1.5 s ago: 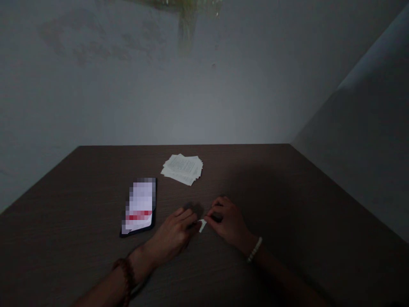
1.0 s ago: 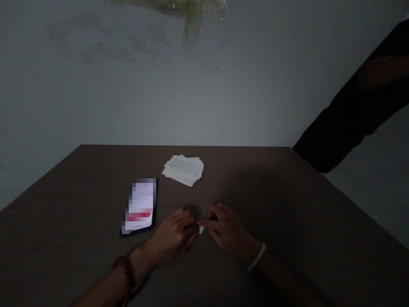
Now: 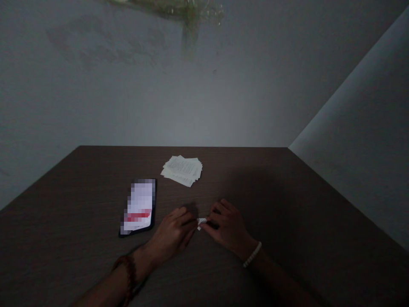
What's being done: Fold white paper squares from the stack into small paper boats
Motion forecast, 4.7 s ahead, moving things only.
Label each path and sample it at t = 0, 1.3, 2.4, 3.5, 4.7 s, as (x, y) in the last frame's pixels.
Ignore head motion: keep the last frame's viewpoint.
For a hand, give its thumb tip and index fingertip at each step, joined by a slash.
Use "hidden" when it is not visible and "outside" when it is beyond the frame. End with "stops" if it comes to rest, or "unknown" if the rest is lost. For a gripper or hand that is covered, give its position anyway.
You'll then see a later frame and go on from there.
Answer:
left hand: (195, 227)/(198, 228) (190, 224)/(192, 226) (190, 225)/(188, 228) (194, 223)/(191, 226) (197, 228)/(192, 223)
right hand: (202, 224)/(208, 223) (203, 224)/(201, 223) (199, 227)/(197, 223) (203, 224)/(202, 223) (202, 227)/(208, 223)

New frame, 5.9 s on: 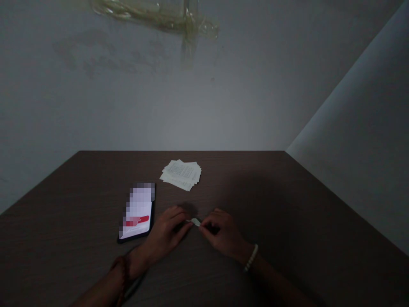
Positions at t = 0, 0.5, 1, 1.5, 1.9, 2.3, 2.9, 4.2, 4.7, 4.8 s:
left hand: (190, 223)/(192, 223) (192, 226)/(194, 224) (190, 225)/(194, 223) (192, 226)/(195, 220) (191, 224)/(196, 221) (191, 225)/(198, 224) (191, 230)/(200, 230) (192, 241)/(201, 236) (195, 229)/(197, 232) (195, 228)/(196, 230)
right hand: (201, 227)/(203, 230) (200, 228)/(199, 224) (200, 228)/(197, 221) (202, 225)/(196, 221) (202, 224)/(198, 222) (204, 223)/(201, 224) (206, 226)/(201, 225) (205, 224)/(204, 222) stops

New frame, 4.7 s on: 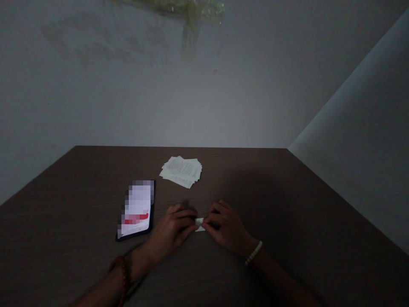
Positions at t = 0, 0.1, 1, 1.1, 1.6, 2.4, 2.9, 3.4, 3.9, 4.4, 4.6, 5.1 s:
left hand: (196, 227)/(197, 230) (195, 227)/(196, 228) (193, 227)/(195, 224) (194, 228)/(196, 225) (196, 225)/(195, 223) (193, 226)/(194, 223) (194, 226)/(197, 216) (193, 227)/(196, 225) (193, 222)/(190, 228) (191, 220)/(191, 222) (190, 221)/(191, 224) (190, 224)/(196, 221)
right hand: (204, 224)/(206, 225) (204, 224)/(205, 223) (203, 227)/(201, 221) (204, 227)/(202, 221) (206, 228)/(201, 220) (208, 237)/(202, 226) (206, 229)/(203, 228) (204, 223)/(206, 223) stops

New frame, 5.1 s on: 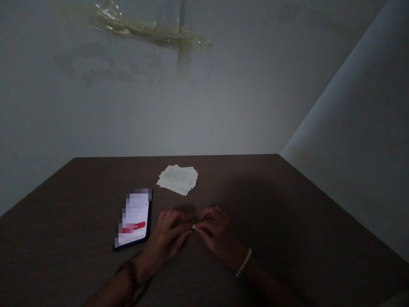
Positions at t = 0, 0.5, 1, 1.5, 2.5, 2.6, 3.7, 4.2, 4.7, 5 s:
small folded white paper: (194, 227) (192, 225) (192, 225) (193, 223) (196, 225) (196, 226) (193, 232) (193, 234) stops
left hand: (187, 230)/(192, 227) (186, 229)/(192, 230) (191, 231)/(191, 229) (190, 228)/(190, 226) (186, 233)/(192, 227) (187, 235)/(193, 228) (189, 229)/(190, 232) (188, 230)/(191, 233) (188, 237)/(191, 237) (190, 240)/(193, 239)
right hand: (199, 227)/(198, 229) (199, 228)/(197, 230) (199, 231)/(196, 234) (202, 227)/(198, 229) (208, 227)/(196, 218) (205, 227)/(197, 222) (194, 231)/(193, 231) (197, 234)/(194, 234) (200, 236)/(196, 236) (197, 237)/(199, 239)

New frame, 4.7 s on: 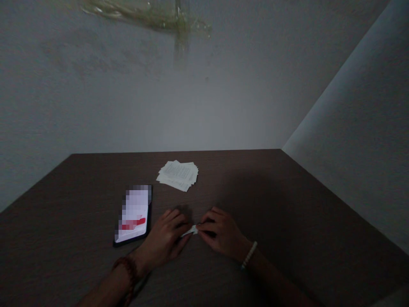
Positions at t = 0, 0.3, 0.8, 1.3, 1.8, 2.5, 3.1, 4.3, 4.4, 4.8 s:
right hand: (201, 232)/(196, 232) (198, 233)/(199, 235) (196, 234)/(198, 230) (195, 230)/(195, 228) (197, 229)/(196, 233) (197, 226)/(198, 229) (195, 227)/(195, 229) (202, 222)/(202, 225) (202, 222)/(202, 224) (201, 226)/(196, 227)

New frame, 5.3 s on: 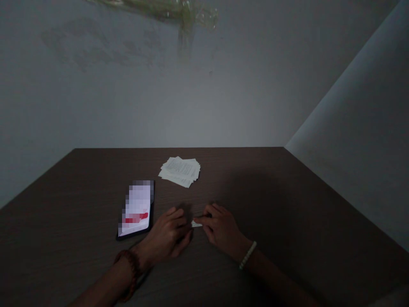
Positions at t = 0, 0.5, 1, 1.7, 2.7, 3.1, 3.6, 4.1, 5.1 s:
small folded white paper: (196, 223) (196, 222) (199, 221) (197, 223) (196, 224) (196, 222) (196, 214) (198, 219) (195, 220)
left hand: (190, 231)/(191, 236) (190, 230)/(190, 237) (190, 235)/(190, 238) (195, 230)/(196, 230) (195, 232)/(199, 217) (195, 230)/(200, 217) (188, 222)/(196, 222) (191, 224)/(194, 227) (190, 222)/(194, 220)
right hand: (204, 225)/(192, 221) (208, 231)/(197, 225) (212, 227)/(202, 221) (201, 220)/(199, 217) (203, 218)/(199, 216) (203, 217)/(205, 213) (208, 215)/(206, 211) (205, 221)/(200, 216) (200, 224)/(199, 220)

